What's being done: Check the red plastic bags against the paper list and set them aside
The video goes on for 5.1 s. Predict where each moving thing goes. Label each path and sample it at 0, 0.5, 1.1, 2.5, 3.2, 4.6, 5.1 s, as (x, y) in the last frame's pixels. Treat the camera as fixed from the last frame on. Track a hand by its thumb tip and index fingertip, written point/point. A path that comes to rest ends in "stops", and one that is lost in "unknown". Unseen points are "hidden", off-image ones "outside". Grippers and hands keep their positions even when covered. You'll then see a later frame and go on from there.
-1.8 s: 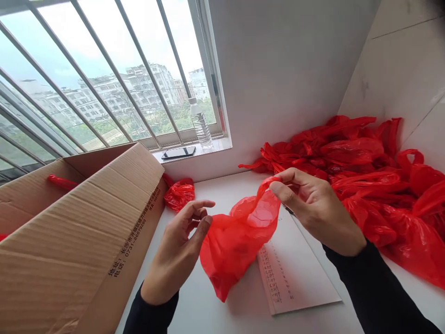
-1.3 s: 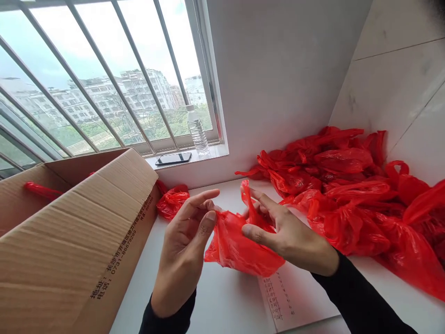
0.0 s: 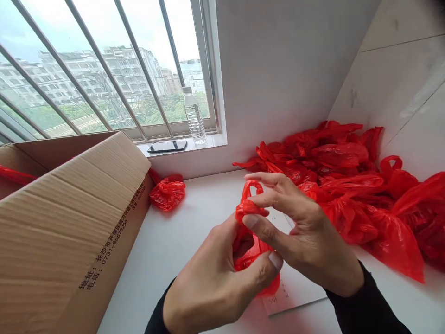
red plastic bag: hidden hidden (227, 237) (238, 237) (223, 231) (215, 254) (221, 274)
left hand: (275, 255)/(273, 243) (246, 204)/(247, 231) (238, 224)/(242, 207) (198, 197)/(206, 203) (172, 187)/(180, 196) (214, 205)/(206, 224) (217, 229)/(209, 242)
right hand: (248, 218)/(241, 214) (253, 200)/(250, 182) (245, 198)/(223, 198) (251, 194)/(259, 207) (259, 185)/(266, 201) (228, 219)/(232, 219) (219, 258)/(213, 243)

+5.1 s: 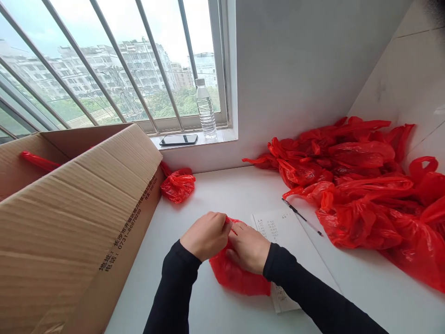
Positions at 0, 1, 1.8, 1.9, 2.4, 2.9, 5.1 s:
red plastic bag: (235, 267) (227, 217) (209, 173) (210, 171) (211, 177) stops
red plastic bag: (311, 193) (311, 193) (311, 193) (311, 193) (311, 193) (319, 185) (237, 224)
black pen: (302, 216) (294, 213) (295, 205) (297, 203) (303, 194) hidden hidden
left hand: (228, 223)/(220, 235) (227, 240)/(230, 217) (221, 185)/(215, 183) (220, 182)/(215, 181) (296, 196)/(300, 184) (319, 172)/(321, 177) (227, 236)/(230, 227)
right hand: (228, 251)/(222, 236) (293, 218)/(288, 209) (297, 210)/(292, 203) (300, 209)/(294, 204) (298, 204)/(294, 196) (295, 207)/(290, 208) unknown

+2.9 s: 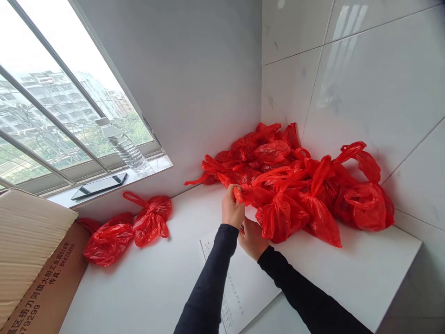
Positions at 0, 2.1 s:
red plastic bag: (254, 194) (189, 266)
left hand: (241, 189)/(243, 192) (159, 300)/(168, 282)

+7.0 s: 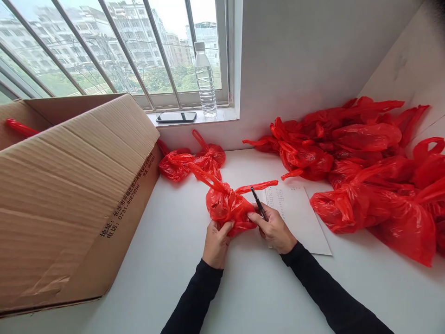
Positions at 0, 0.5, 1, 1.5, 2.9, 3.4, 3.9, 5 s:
red plastic bag: (231, 207) (233, 217) (238, 224) (237, 227) (236, 219) (231, 219) (241, 186) (233, 151)
black pen: (259, 203) (258, 205) (262, 202) (258, 204) (259, 204) (260, 203) (295, 187) (296, 180)
left hand: (237, 219)/(234, 208) (236, 222)/(230, 210) (232, 212)/(234, 212) (235, 217)/(234, 215) (237, 227)/(236, 213) (233, 216)/(229, 210) (247, 196)/(241, 178) (241, 168)/(242, 161)
right hand: (248, 213)/(247, 213) (248, 211)/(244, 209) (249, 210)/(245, 207) (248, 212)/(244, 216) (245, 214)/(246, 215) (246, 211)/(244, 207) (277, 189)/(271, 192) (273, 188)/(266, 189)

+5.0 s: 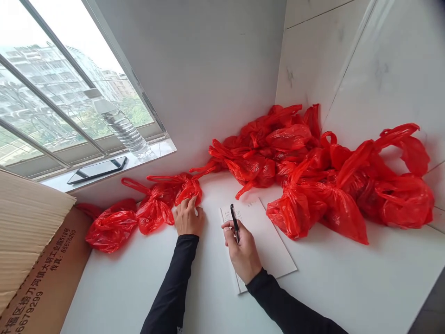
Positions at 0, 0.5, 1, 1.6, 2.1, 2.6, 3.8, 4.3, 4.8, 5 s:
red plastic bag: (295, 210) (295, 210) (262, 188) (202, 268) (192, 282) hidden (199, 272) (187, 279) (200, 270) (197, 276)
black pen: (235, 224) (239, 209) (232, 219) (222, 233) (228, 223) (219, 240) (259, 214) stops
white paper list: (259, 241) (259, 241) (259, 241) (259, 241) (259, 241) (248, 238) stops
left hand: (197, 207)/(197, 198) (231, 201)/(239, 188) (242, 191)/(248, 188) (167, 284)/(172, 265) (176, 288)/(186, 273) unknown
right hand: (226, 228)/(222, 230) (237, 216)/(233, 215) (240, 215)/(235, 217) (215, 249)/(212, 238) (222, 234)/(216, 233) (225, 245)/(216, 239) (201, 271)/(198, 264) (194, 281)/(197, 273) (206, 257)/(205, 254) (199, 272)/(199, 262)

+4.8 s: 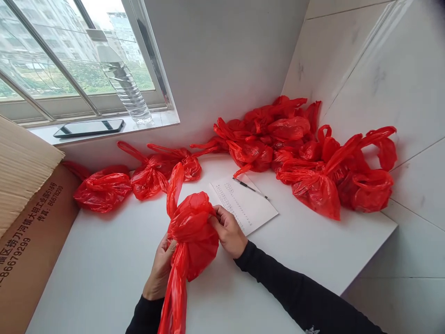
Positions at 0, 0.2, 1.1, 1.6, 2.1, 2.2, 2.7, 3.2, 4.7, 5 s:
red plastic bag: (193, 235) (190, 238) (198, 232) (195, 237) (188, 230) (189, 230) (203, 227) (196, 224) (193, 226) (191, 229)
left hand: (181, 239)/(182, 222) (178, 242)/(178, 224) (191, 237)/(188, 233) (188, 242)/(184, 232) (190, 246)/(166, 220) (190, 246)/(166, 220) (196, 245)/(174, 215) (189, 240)/(189, 228) (188, 242)/(187, 232) (191, 247)/(184, 232)
right hand: (206, 216)/(203, 216) (199, 226)/(196, 222) (220, 211)/(202, 212) (206, 225)/(209, 233) (200, 230)/(198, 215) (199, 232)/(200, 220) (215, 208)/(209, 210) (210, 216)/(207, 213) (207, 221)/(202, 219) (202, 229)/(201, 220)

